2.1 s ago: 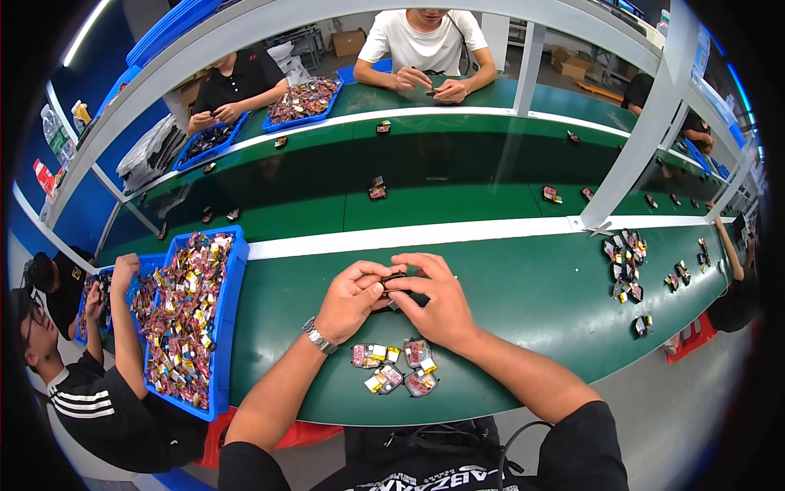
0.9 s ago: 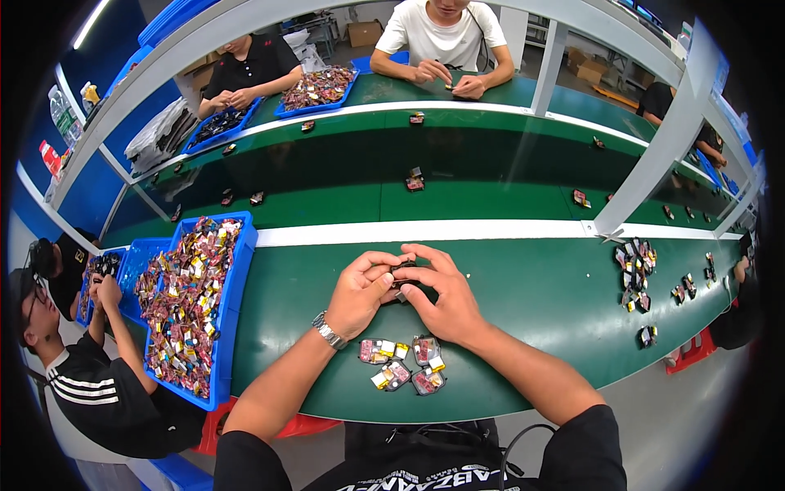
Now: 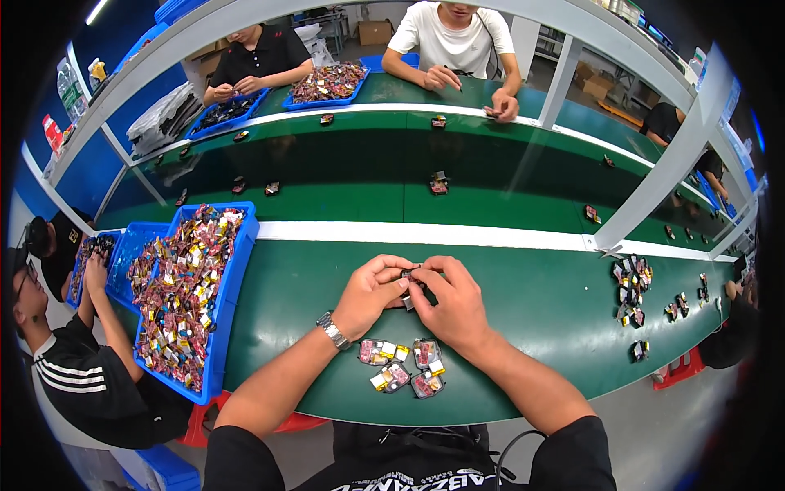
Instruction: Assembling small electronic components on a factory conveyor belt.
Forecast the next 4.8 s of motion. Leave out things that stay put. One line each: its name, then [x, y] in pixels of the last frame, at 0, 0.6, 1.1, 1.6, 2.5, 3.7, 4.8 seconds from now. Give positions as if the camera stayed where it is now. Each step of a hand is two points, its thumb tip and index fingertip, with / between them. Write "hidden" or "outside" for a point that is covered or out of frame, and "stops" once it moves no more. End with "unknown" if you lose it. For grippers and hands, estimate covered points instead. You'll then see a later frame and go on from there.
black casing with red circuit board: [408, 285] [405, 288] [421, 288] [503, 201] [587, 208] stops
black casing with red circuit board: [439, 185] [439, 185] [439, 185] [439, 185] [408, 292] [408, 289] [418, 290]
left hand: [404, 280]/[409, 267] [404, 279]/[407, 267] [407, 284]/[410, 270] [398, 275]/[400, 254] [384, 255]/[401, 262] [404, 280]/[413, 266] [403, 281]/[411, 267]
right hand: [417, 285]/[418, 275] [416, 282]/[420, 273] [418, 284]/[421, 272] [515, 196]/[517, 192] [427, 291]/[423, 249] [423, 289]/[418, 280] [423, 291]/[423, 284]

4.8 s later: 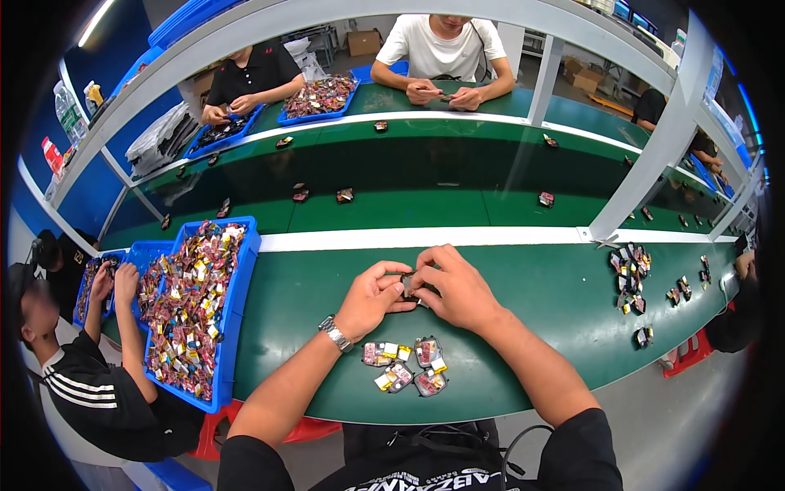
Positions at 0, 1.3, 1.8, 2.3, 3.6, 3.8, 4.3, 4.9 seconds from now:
black casing with red circuit board: [408, 286] [414, 283] [405, 288] [403, 277] [387, 278] [390, 277] [390, 283] [388, 286]
right hand: [421, 293]/[421, 286] [414, 296]/[411, 288] [415, 299]/[408, 287] [413, 295]/[407, 280] [417, 287]/[412, 277] [415, 286]/[413, 276] [419, 289]/[414, 280] [417, 279]/[420, 265]

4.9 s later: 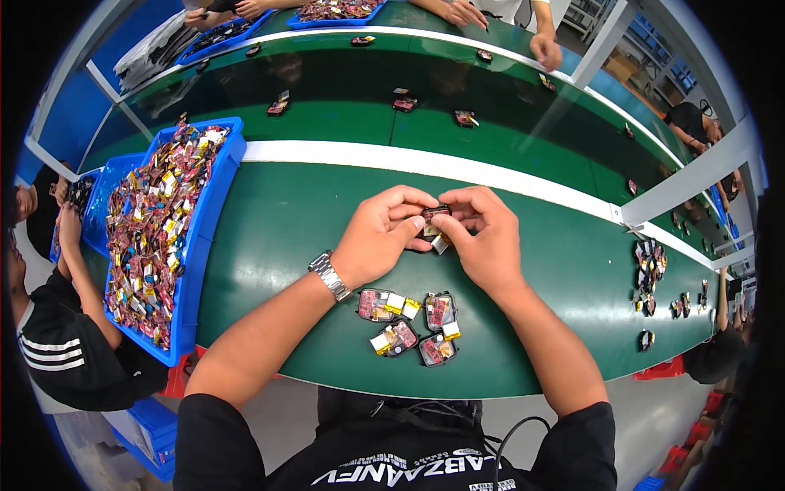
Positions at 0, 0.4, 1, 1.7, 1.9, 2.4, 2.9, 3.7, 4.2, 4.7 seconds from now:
black casing with red circuit board: [435, 225] [527, 141] [587, 141] stops
black casing with red circuit board: [465, 119] [465, 119] [517, 116] [454, 204] [454, 187] [457, 195] [459, 194] [450, 196] [458, 204] [457, 203]
left hand: [421, 218]/[432, 201] [424, 220]/[434, 199] [421, 219]/[431, 209] [410, 191]/[427, 187] [414, 193]/[427, 176] [419, 208]/[433, 181] [418, 213]/[430, 185] [424, 216]/[436, 188] [420, 213]/[433, 193] [412, 203]/[423, 189]
right hand: [437, 217]/[444, 201] [528, 134]/[536, 133] [476, 123]/[498, 113] [435, 231]/[439, 209] [440, 218]/[445, 198] [442, 217]/[438, 197] [443, 212]/[442, 195] [439, 213]/[439, 205] [434, 225]/[432, 217] [430, 217]/[427, 206]

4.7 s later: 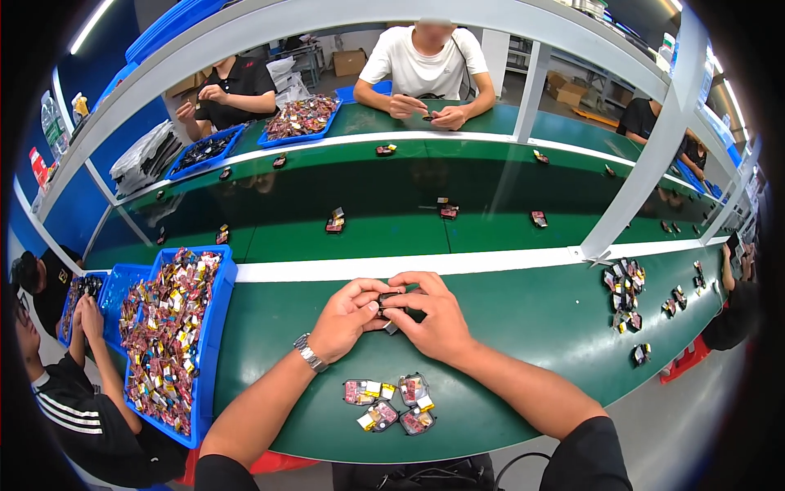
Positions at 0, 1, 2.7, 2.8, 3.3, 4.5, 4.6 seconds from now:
black casing with red circuit board: [389, 307] [391, 306] [385, 303] [386, 303] [397, 317] [498, 230] [498, 230]
black casing with red circuit board: [448, 210] [448, 210] [448, 210] [448, 210] [448, 210] [522, 205] [529, 198]
left hand: [378, 303]/[386, 289] [375, 304]/[387, 292] [387, 301]/[396, 289] [388, 301]/[396, 290] [383, 302]/[388, 294] [392, 310]/[400, 296] [391, 309]/[399, 295]
right hand: [394, 313]/[389, 304] [394, 314]/[389, 305] [397, 306]/[396, 294] [397, 306]/[396, 294] [393, 305]/[396, 288] [516, 211]/[531, 203] [523, 202]/[538, 193]

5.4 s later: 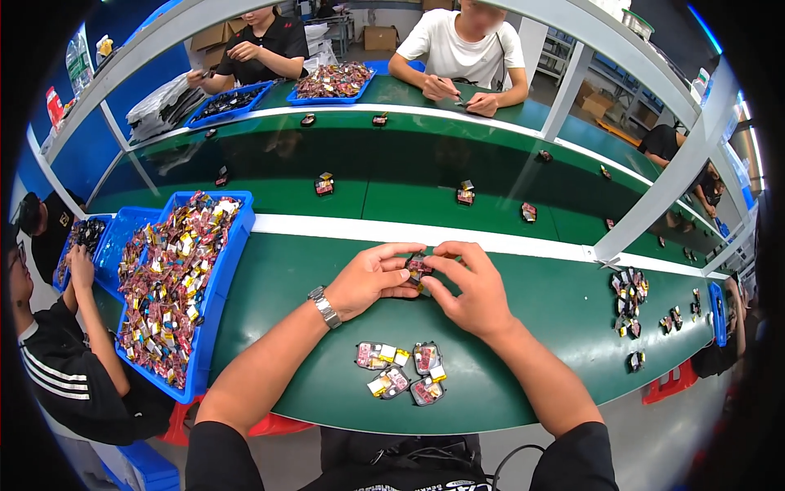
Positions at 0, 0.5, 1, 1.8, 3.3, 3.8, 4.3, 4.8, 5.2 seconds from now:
black casing with red circuit board: [417, 270] [419, 265] [423, 272] [429, 273] [421, 267] [418, 273] [426, 273] [434, 268] [439, 270]
left hand: [409, 271]/[422, 248] [406, 264]/[417, 253] [408, 283]/[420, 260] [403, 271]/[414, 259] [409, 266]/[416, 253] [404, 266]/[412, 253] [408, 268]/[414, 252] [398, 267]/[405, 250] [403, 265]/[413, 250]
right hand: [432, 284]/[431, 262] [425, 284]/[422, 273] [424, 284]/[422, 280] [420, 283]/[416, 272] [424, 275]/[423, 266] stops

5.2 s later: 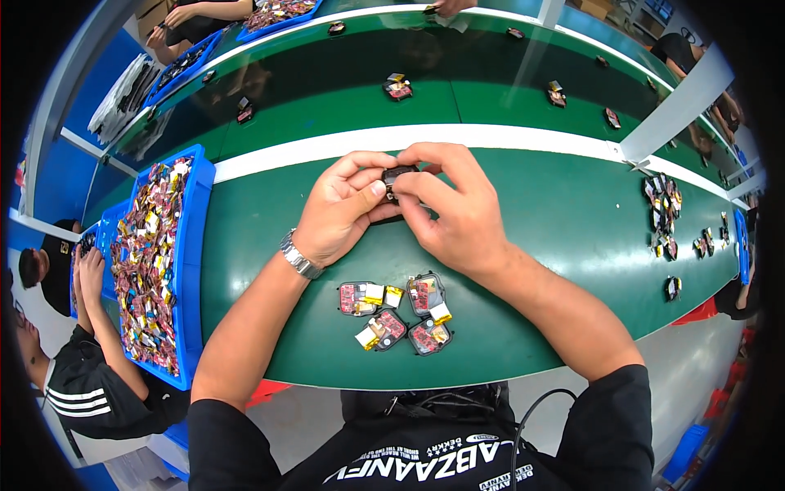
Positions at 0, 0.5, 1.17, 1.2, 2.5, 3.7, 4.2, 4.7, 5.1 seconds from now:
black casing with red circuit board: [397, 183] [363, 184] [423, 125] [440, 109] [573, 86] stops
black casing with red circuit board: [556, 95] [556, 95] [556, 95] [556, 95] [402, 200] [423, 242] stops
black casing with red circuit board: [397, 87] [397, 87] [397, 87] [397, 87] [397, 87] [377, 168] [385, 177] stops
left hand: [380, 182]/[391, 160] [390, 178]/[400, 158] [383, 170]/[384, 136] [382, 170]/[384, 135] [394, 185]/[411, 169] [385, 180]/[390, 150] [388, 188]/[397, 160] [386, 190]/[396, 162] [389, 195]/[397, 162]
right hand: [407, 195]/[405, 183] [417, 189]/[409, 178] [426, 148]/[428, 127] [443, 131]/[445, 113] [434, 198]/[415, 146] [401, 173]/[397, 149] [409, 184]/[414, 173] [412, 197]/[407, 186] [406, 193]/[404, 187]

